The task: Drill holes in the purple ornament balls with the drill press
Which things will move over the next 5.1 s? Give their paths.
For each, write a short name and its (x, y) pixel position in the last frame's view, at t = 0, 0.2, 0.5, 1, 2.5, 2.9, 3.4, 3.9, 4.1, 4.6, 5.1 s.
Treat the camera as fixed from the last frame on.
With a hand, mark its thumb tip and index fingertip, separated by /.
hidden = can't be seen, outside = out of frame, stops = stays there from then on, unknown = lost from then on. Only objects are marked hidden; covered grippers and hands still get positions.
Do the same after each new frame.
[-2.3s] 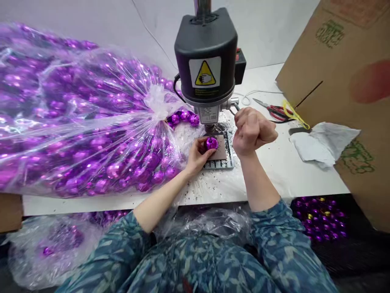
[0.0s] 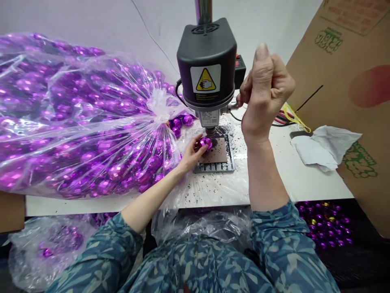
drill press feed lever: (244, 96) (243, 98) (243, 99) (244, 99) (238, 111) (238, 113) (238, 115) (242, 99) (241, 100) (243, 101) (243, 103)
purple ornament ball: (206, 144) (208, 143) (210, 143) (209, 144) (212, 147) (212, 147) (213, 147) (204, 218) (194, 212) hidden hidden
purple ornament ball: hidden hidden hidden hidden hidden hidden hidden hidden hidden (188, 124) (204, 149)
left hand: (207, 144)/(205, 136) (210, 148)/(203, 139) (211, 150)/(205, 137) (209, 148)/(206, 137) (216, 153)/(208, 143) (216, 153)/(208, 142) (216, 153)/(208, 142) (207, 228)/(209, 214) (204, 194)/(206, 190) (191, 132)/(191, 123) (205, 149)/(203, 140)
right hand: (277, 42)/(254, 88) (278, 42)/(253, 91) (277, 43)/(253, 91) (287, 50)/(254, 91) (255, 99)/(252, 127) (250, 116)/(250, 136) (249, 117)/(246, 138) (271, 58)/(255, 95) (267, 56)/(253, 95) (266, 58)/(253, 98) (262, 63)/(250, 99)

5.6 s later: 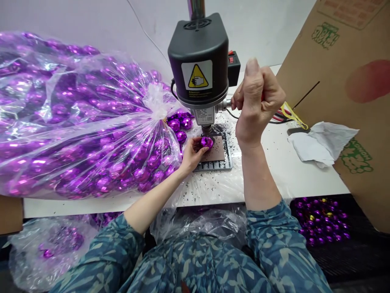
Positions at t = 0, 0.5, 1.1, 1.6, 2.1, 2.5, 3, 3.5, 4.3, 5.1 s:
drill press feed lever: (238, 100) (234, 107) (232, 110) (235, 100) (233, 99) (233, 100) (235, 101) (238, 101) (236, 102) (232, 109)
purple ornament ball: hidden hidden hidden hidden hidden (174, 123) (207, 157) (203, 145) (210, 145) (210, 145)
right hand: (255, 61)/(248, 97) (249, 82)/(247, 117) (243, 115)/(245, 136) (248, 67)/(244, 104) (254, 58)/(246, 94) (255, 60)/(247, 97) (259, 62)/(247, 100) (257, 65)/(247, 101) (256, 66)/(248, 102) (245, 109)/(245, 133)

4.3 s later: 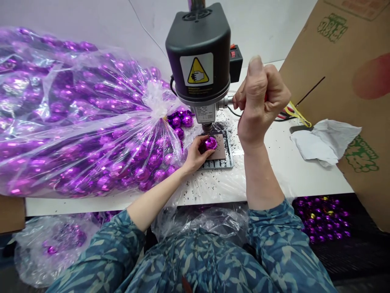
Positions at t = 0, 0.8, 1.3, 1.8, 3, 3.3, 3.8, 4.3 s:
drill press feed lever: (239, 98) (234, 107) (236, 102) (236, 92) (238, 94) (242, 99) (245, 100) (261, 102)
purple ornament ball: (211, 143) (211, 144) (211, 144) (198, 222) hidden hidden hidden hidden
purple ornament ball: (179, 133) (179, 133) (179, 133) (179, 133) (206, 143) (244, 157) (252, 131) (255, 120)
left hand: (214, 150)/(208, 137) (216, 150)/(206, 139) (215, 149)/(207, 138) (201, 233)/(204, 220) (190, 145)/(189, 138) (207, 176)/(211, 176) (251, 155)/(253, 141) (252, 130)/(257, 125)
right hand: (261, 58)/(251, 99) (248, 106)/(247, 131) (253, 89)/(246, 122) (275, 34)/(251, 85) (276, 45)/(250, 91) (262, 60)/(241, 97) (263, 64)/(240, 103) (252, 64)/(244, 108)

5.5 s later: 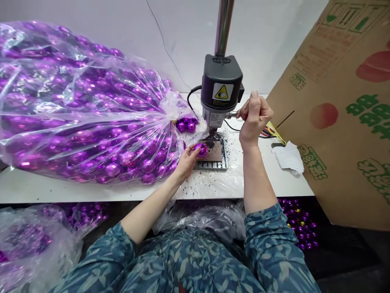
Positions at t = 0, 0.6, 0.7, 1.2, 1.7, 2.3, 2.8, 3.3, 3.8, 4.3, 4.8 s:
drill press feed lever: (243, 112) (241, 111) (242, 111) (241, 112) (235, 116) (235, 120) (239, 108) (242, 108) stops
purple ornament ball: (201, 150) (208, 143) (209, 143) (210, 145) (209, 144) (209, 144) (205, 178) hidden hidden hidden hidden
purple ornament ball: hidden hidden hidden hidden hidden hidden hidden hidden (181, 127) (204, 151) (204, 143)
left hand: (201, 147)/(197, 145) (209, 146)/(206, 138) (210, 148)/(207, 140) (213, 152)/(208, 143) (213, 152)/(208, 144) (213, 152)/(208, 143) (210, 189)/(210, 181) unknown
right hand: (258, 90)/(247, 114) (260, 89)/(247, 112) (260, 88)/(248, 112) (256, 90)/(252, 116) (254, 105)/(249, 130) (246, 122)/(245, 140) (256, 83)/(250, 107) (258, 80)/(252, 106) (258, 82)/(250, 108) (260, 85)/(251, 111) (259, 89)/(249, 110)

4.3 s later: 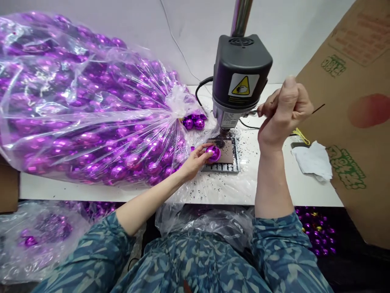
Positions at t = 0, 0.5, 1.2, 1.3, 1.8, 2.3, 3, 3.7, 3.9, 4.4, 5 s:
drill press feed lever: (264, 108) (266, 110) (267, 110) (266, 110) (262, 115) (258, 120) (264, 109) (265, 106) (265, 106) (265, 108) (269, 108)
purple ornament ball: (213, 153) (214, 143) (221, 148) (221, 147) (221, 148) (221, 148) (218, 196) hidden hidden hidden hidden
purple ornament ball: hidden hidden hidden hidden hidden hidden hidden (200, 121) (201, 122) (211, 156) (214, 148)
left hand: (213, 151)/(211, 145) (217, 146)/(211, 138) (223, 155)/(219, 144) (223, 154)/(219, 144) (223, 153)/(218, 144) (223, 153)/(217, 143) (219, 200)/(220, 190) (198, 130)/(205, 126) (202, 128)/(206, 122) (213, 156)/(209, 147) (216, 154)/(215, 141)
right hand: (300, 75)/(277, 110) (297, 80)/(274, 109) (300, 83)/(275, 111) (301, 84)/(275, 112) (287, 105)/(269, 132) (271, 124)/(263, 143) (292, 75)/(276, 99) (303, 72)/(279, 103) (293, 69)/(274, 101) (293, 72)/(273, 102) (302, 79)/(276, 106)

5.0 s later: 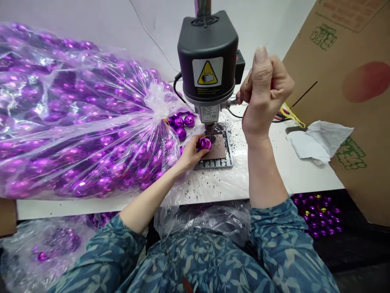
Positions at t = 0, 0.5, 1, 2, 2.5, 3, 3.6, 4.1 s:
drill press feed lever: (243, 94) (243, 95) (241, 97) (237, 110) (240, 93) (240, 91) (243, 91) (243, 94)
purple ornament ball: (205, 144) (210, 144) (212, 143) (212, 144) (210, 207) hidden hidden hidden
purple ornament ball: (181, 133) (181, 133) (181, 133) (181, 133) (181, 133) (187, 137) (194, 141) (204, 142)
left hand: (208, 150)/(205, 137) (214, 149)/(210, 136) (216, 149)/(208, 137) (217, 149)/(208, 138) (212, 211)/(214, 199) (184, 145)/(194, 141) (186, 132)/(194, 131) (206, 143)/(201, 136)
right hand: (267, 52)/(253, 90) (277, 54)/(254, 90) (269, 58)/(254, 96) (250, 111)/(249, 134) (279, 46)/(254, 85) (269, 39)/(259, 84) (264, 41)/(254, 84) (273, 48)/(255, 87)

